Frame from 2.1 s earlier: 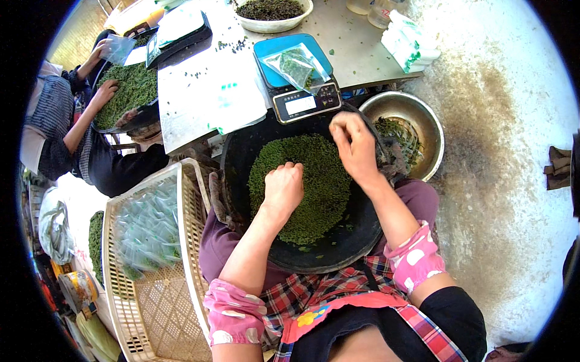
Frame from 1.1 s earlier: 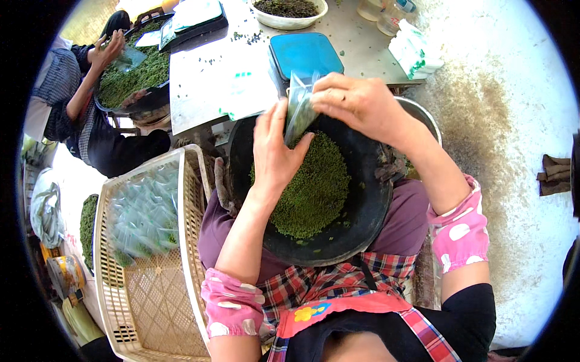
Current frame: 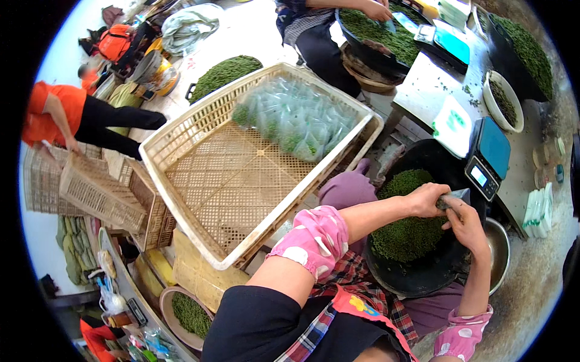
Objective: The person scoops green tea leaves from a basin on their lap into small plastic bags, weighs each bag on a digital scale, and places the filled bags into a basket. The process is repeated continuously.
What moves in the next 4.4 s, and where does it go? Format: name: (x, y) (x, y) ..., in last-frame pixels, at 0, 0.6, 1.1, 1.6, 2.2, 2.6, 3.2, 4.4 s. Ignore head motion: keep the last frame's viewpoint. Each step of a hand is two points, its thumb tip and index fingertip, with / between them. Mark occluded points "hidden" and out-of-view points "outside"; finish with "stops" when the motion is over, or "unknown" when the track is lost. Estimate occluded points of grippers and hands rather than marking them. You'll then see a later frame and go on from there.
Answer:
small clear plastic tea bag: (452, 199) (390, 150) (280, 137) (269, 141) hidden hidden hidden hidden
small clear plastic tea bag: hidden hidden hidden hidden hidden (456, 124) (447, 191) (439, 195)
left hand: (444, 212)/(447, 198) (382, 164)/(385, 154) (280, 141)/(276, 135) (268, 135)/(262, 141) (437, 135)/(446, 130) (445, 128)/(449, 128) (444, 186)/(445, 189) (431, 190)/(441, 191)
right hand: (451, 211)/(445, 199) (403, 162)/(404, 136) (429, 190)/(426, 184) (401, 223)/(406, 219) (373, 238)/(376, 230) (385, 229)/(390, 220) (468, 189)/(454, 196) (427, 226)/(425, 225)

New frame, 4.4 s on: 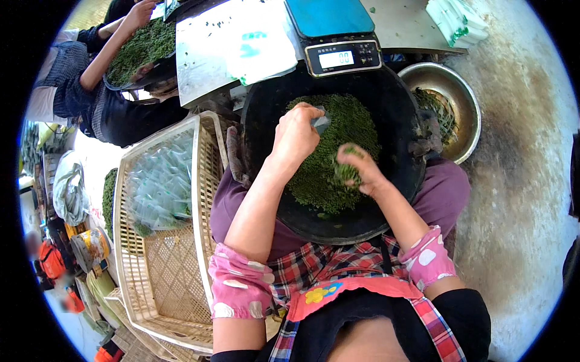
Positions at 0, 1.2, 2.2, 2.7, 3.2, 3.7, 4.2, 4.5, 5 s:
small clear plastic tea bag: (320, 121) (315, 110) (326, 130) (324, 120) (324, 122) (335, 128) (344, 19) stops
left hand: (306, 127)/(319, 114) (311, 136)/(328, 119) (315, 148)/(329, 134) (305, 129)/(320, 111) (309, 132)/(322, 112) (322, 132)/(331, 113) (316, 118)/(322, 106) (316, 123)/(323, 112) (313, 136)/(319, 123)
right hand: (342, 155)/(341, 154) (321, 128)/(326, 113) (321, 164)/(320, 161) (302, 196)/(308, 180) (337, 143)/(331, 112) (335, 146)/(336, 145) (361, 61)/(364, 46) (315, 188)/(325, 183) (305, 196)/(301, 187)

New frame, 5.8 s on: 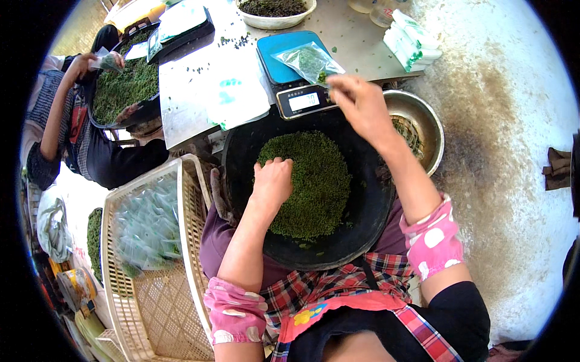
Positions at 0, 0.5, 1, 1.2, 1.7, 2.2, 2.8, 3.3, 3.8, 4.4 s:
small clear plastic tea bag: (309, 62) (309, 62) (309, 62) (309, 62) (309, 62) (309, 62) (309, 62) (300, 128) (293, 167) (170, 257)
left hand: (283, 177)/(286, 167) (282, 180)/(285, 171) (284, 181)/(288, 173) (285, 177)/(287, 170) (285, 179)/(287, 173) (286, 183)/(288, 177) (290, 181)/(290, 175) (302, 147)/(288, 115) (300, 189)/(293, 168) (173, 263)/(158, 255)
right hand: (333, 97)/(330, 84) (300, 236)/(294, 232) (314, 198)/(310, 185) (319, 121)/(323, 93) (324, 125)/(323, 128) (309, 171)/(311, 173) (322, 122)/(325, 99) (318, 137)/(308, 121) (300, 187)/(282, 179) (280, 200)/(274, 193)

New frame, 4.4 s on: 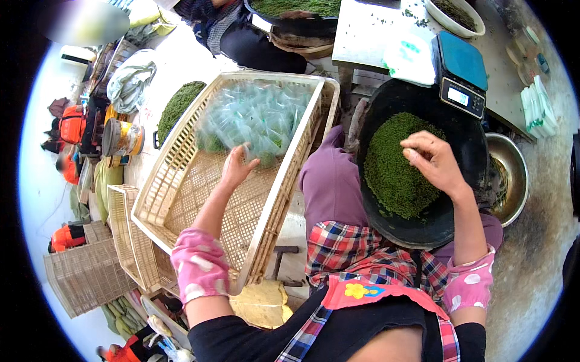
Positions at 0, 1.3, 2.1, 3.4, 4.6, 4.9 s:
small clear plastic tea bag: hidden (420, 64) (444, 128) (431, 130) (438, 134) (435, 137)
left hand: (256, 157)/(247, 143) (417, 74)/(421, 70) (438, 123)/(432, 120) (424, 144)/(429, 134) (424, 145)/(439, 134) (424, 146)/(436, 134)
right hand: (410, 155)/(407, 147) (424, 160)/(421, 157) (373, 176)/(385, 161) (442, 154)/(450, 135) (430, 171)/(432, 145) (437, 166)/(438, 145)

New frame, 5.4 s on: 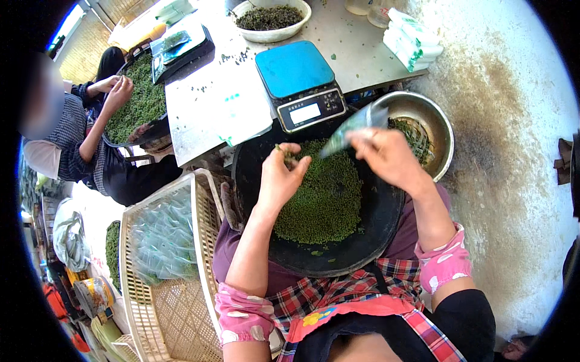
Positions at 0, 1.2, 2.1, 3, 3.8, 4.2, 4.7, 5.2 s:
small clear plastic tea bag: (353, 129) (302, 73) stops
left hand: (311, 161)/(302, 156) (302, 198)/(302, 185) (303, 185)/(302, 175) (295, 168)/(296, 171) (305, 171)/(306, 161) (302, 173)/(304, 161) (301, 177)/(299, 169) (297, 182)/(298, 176)
right hand: (352, 143)/(344, 138) (320, 211)/(319, 204) (322, 138)/(318, 132) (325, 144)/(322, 138) (316, 176)/(313, 168) (335, 142)/(338, 137) (325, 90)/(319, 73) (329, 139)/(335, 121)

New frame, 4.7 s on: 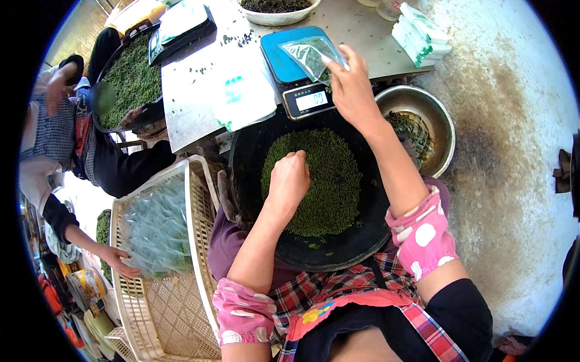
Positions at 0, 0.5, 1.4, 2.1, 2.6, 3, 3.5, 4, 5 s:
small clear plastic tea bag: (313, 58) (313, 58) (313, 58) (313, 58) (313, 58) (313, 58) (313, 58) (313, 58) (327, 146)
left hand: (303, 166)/(301, 157) (299, 172)/(300, 164) (300, 177)/(300, 172) (301, 177)/(300, 170) (302, 179)/(299, 172) (299, 181)/(301, 173) (305, 181)/(302, 173) (303, 180)/(300, 173) (331, 169)/(314, 149)
right hand: (336, 77)/(330, 59) (336, 129)/(343, 110) (335, 140)/(330, 133) (293, 221)/(289, 216) (334, 87)/(329, 72) (331, 140)/(329, 132) (282, 215)/(280, 209) (320, 175)/(320, 161) (337, 167)/(329, 158)

